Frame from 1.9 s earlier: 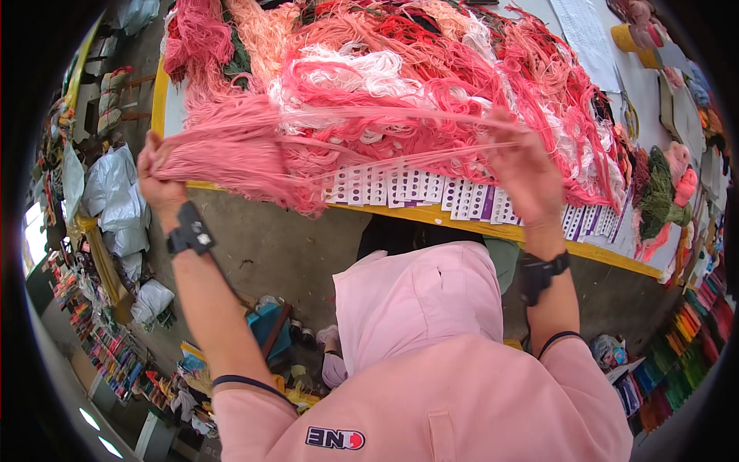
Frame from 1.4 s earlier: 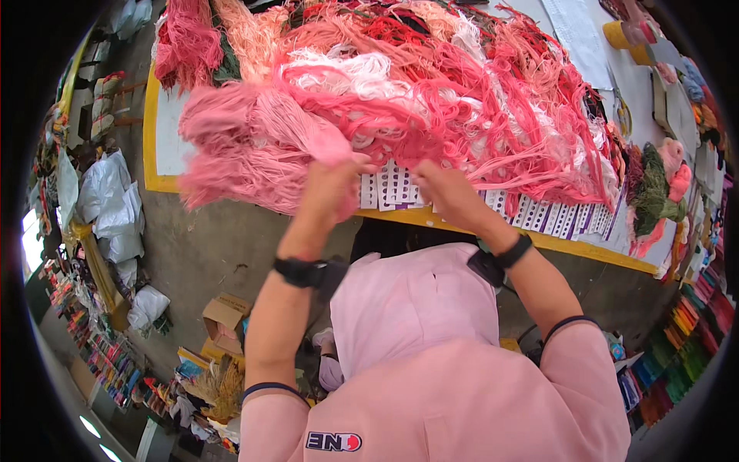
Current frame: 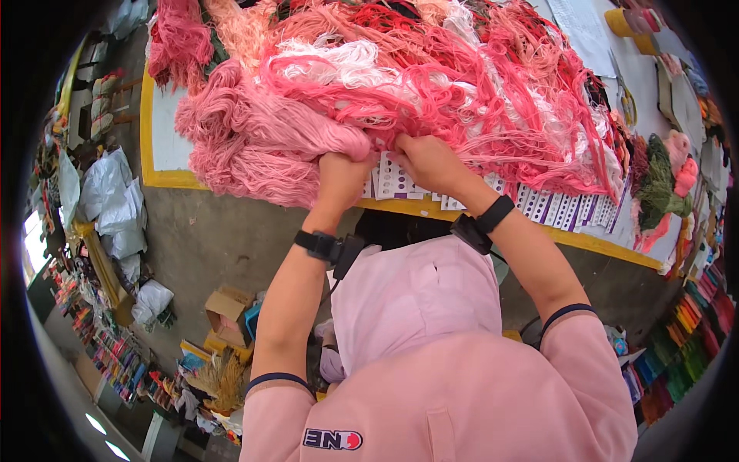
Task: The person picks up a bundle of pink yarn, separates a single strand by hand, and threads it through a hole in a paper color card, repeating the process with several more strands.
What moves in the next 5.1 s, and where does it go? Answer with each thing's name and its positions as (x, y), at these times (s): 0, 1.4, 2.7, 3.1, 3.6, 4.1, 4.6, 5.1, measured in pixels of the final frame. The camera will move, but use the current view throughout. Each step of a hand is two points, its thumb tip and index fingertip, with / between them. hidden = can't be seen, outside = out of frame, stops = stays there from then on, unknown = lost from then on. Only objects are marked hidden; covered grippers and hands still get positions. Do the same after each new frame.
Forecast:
light pink yarn bundle: (266, 134) (229, 91) (312, 138) (333, 134) (329, 136) (328, 141) (329, 145) (325, 147)
left hand: (376, 156)/(374, 150) (290, 101)/(296, 120) (348, 120)/(347, 114) (371, 112)/(383, 87) (386, 146)/(400, 127) (408, 166)/(405, 139) (400, 164)/(404, 140) (402, 172)/(393, 139)
right hand: (398, 157)/(405, 152) (444, 105)/(426, 93) (467, 103)/(461, 97) (435, 146)/(426, 144) (413, 157)/(411, 158) (420, 160)/(414, 167) (414, 165)/(411, 166) (419, 173)/(416, 174)

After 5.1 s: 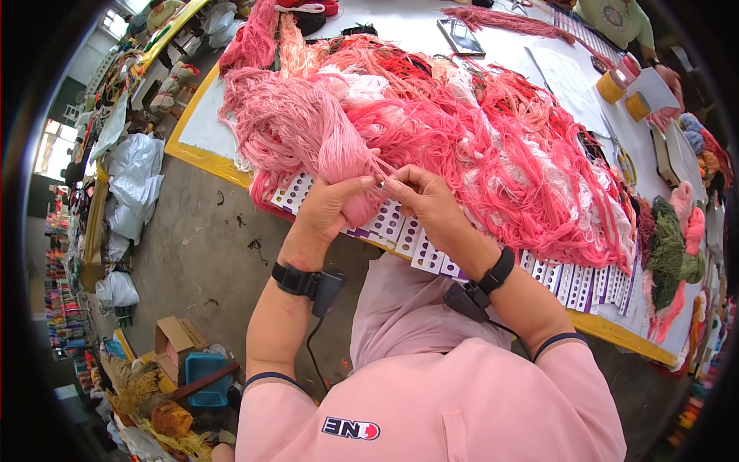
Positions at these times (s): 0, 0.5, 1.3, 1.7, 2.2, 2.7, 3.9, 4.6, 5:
light pink yarn bundle: (307, 127) (306, 127) (306, 127) (305, 129) (242, 133) (275, 149) (283, 146) (293, 148) (264, 147)
left hand: (372, 175)/(373, 150) (376, 182)/(376, 153) (374, 183)/(375, 154) (372, 180)/(373, 153) (165, 124)/(174, 116) (343, 163)/(342, 164) (354, 167)/(354, 163) (368, 188)/(371, 192) (261, 131)/(270, 122)
right hand: (390, 184)/(388, 190) (392, 185)/(388, 194) (394, 183)/(390, 192) (390, 184)/(386, 191) (558, 130)/(547, 122) (402, 183)/(406, 185) (384, 189)/(393, 187) (379, 195)/(384, 198) (388, 193)/(391, 206)

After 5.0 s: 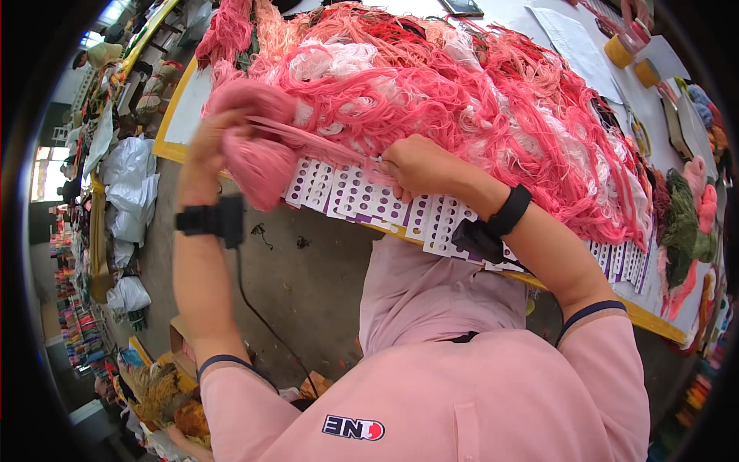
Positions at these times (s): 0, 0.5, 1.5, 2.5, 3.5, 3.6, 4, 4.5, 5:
light pink yarn bundle: (252, 133) (216, 93) (301, 104) stops
left hand: (247, 116)/(256, 105) (171, 6)/(183, 10) (374, 148)/(378, 128) (365, 160)/(376, 136) (375, 161)/(380, 135) stops
right hand: (391, 170)/(396, 183) (415, 126)/(397, 135) (385, 158)/(388, 163) (408, 148)/(405, 156) (390, 165)/(389, 165) (389, 165)/(389, 166) (394, 163)/(392, 162) stops

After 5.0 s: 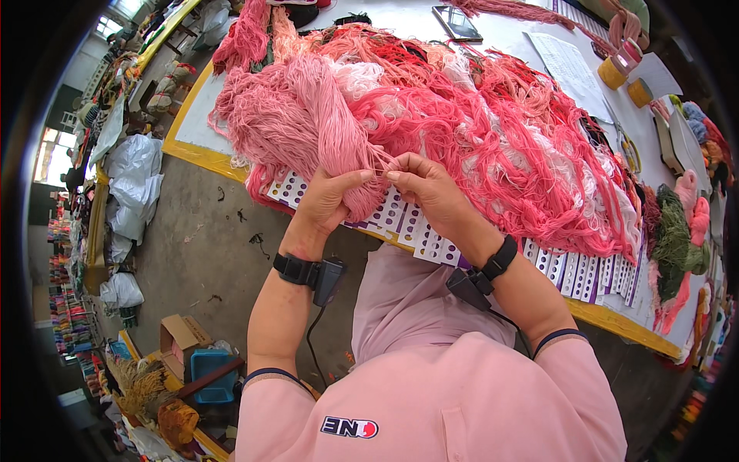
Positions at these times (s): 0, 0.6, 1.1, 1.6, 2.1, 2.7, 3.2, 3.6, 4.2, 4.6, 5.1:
light pink yarn bundle: (305, 119) (279, 127) (244, 127) (297, 132) (295, 129) (294, 134) (307, 133) (270, 134) (249, 79) (317, 122) (313, 124)
left hand: (372, 174)/(375, 149) (227, 120)/(244, 93) (189, 92)/(199, 85) (381, 176)/(381, 174) (369, 174)/(363, 158) (358, 160)/(365, 161) (388, 188)/(388, 185) (252, 111)/(258, 104) (246, 15)/(257, 12) (368, 137)/(400, 142) (387, 165)/(388, 146)
right hand: (392, 174)/(389, 173) (434, 168)/(429, 173) (679, 179)/(687, 162) (400, 173)/(403, 173) (402, 171)/(408, 166) (398, 184)/(406, 179) (400, 170)/(405, 187) (407, 180)/(410, 195) (438, 134)/(419, 124) (389, 166)/(389, 171) (407, 161)/(402, 170)

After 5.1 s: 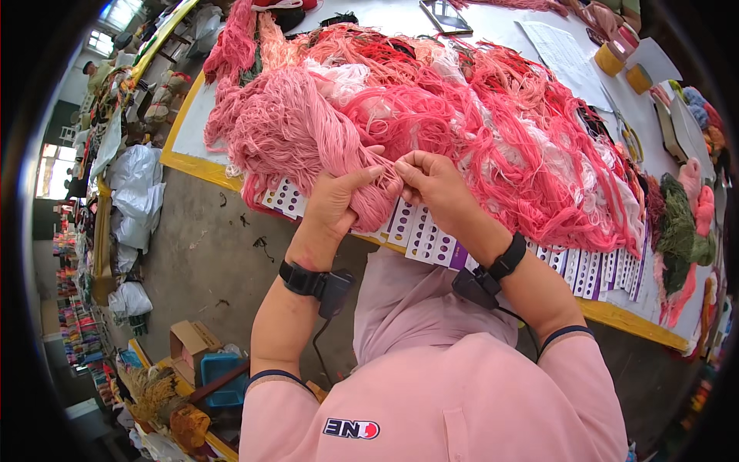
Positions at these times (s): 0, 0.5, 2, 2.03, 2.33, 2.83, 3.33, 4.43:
light pink yarn bundle: (300, 131) (298, 131) (296, 132) (296, 132) (296, 133) (295, 132) (277, 144) (292, 148)
left hand: (377, 168)/(378, 148) (377, 176)/(381, 152) (377, 176)/(381, 151) (377, 176)/(381, 152) (378, 177)/(380, 151) (375, 177)/(375, 147) (216, 136)/(225, 116) (381, 189)/(370, 191)
right hand: (398, 163)/(393, 172) (404, 161)/(399, 170) (393, 170)/(391, 179) (391, 173)/(390, 181) (388, 179)/(390, 182) (387, 188)/(389, 188) (433, 168)/(428, 174) (408, 184)/(401, 172)

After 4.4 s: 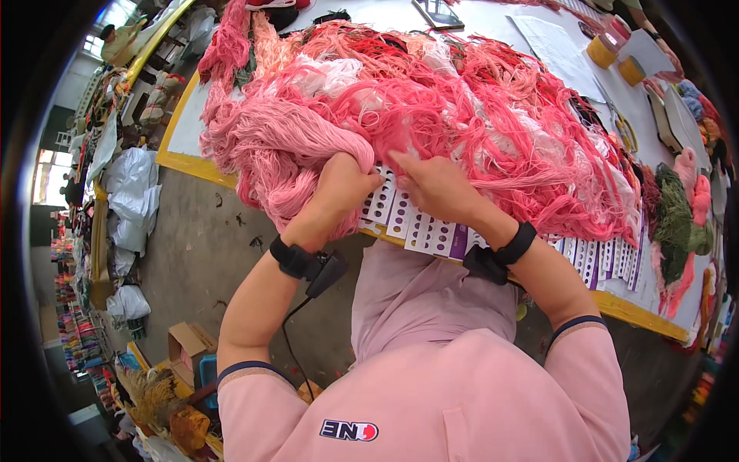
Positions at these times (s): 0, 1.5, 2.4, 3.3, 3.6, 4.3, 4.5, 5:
light pink yarn bundle: (289, 141) (294, 143) (196, 76) (298, 130) stops
left hand: (377, 181)/(367, 183) (385, 183)/(385, 180) outside (359, 149)/(385, 146) (359, 146)/(388, 143) (380, 173)/(381, 151) stops
right hand: (404, 175)/(397, 163) (397, 163)/(399, 176) (440, 136)/(432, 111) (388, 166)/(387, 173) (384, 176)/(384, 180) (397, 173)/(396, 183) (401, 169)/(397, 179) (393, 177)/(393, 182)

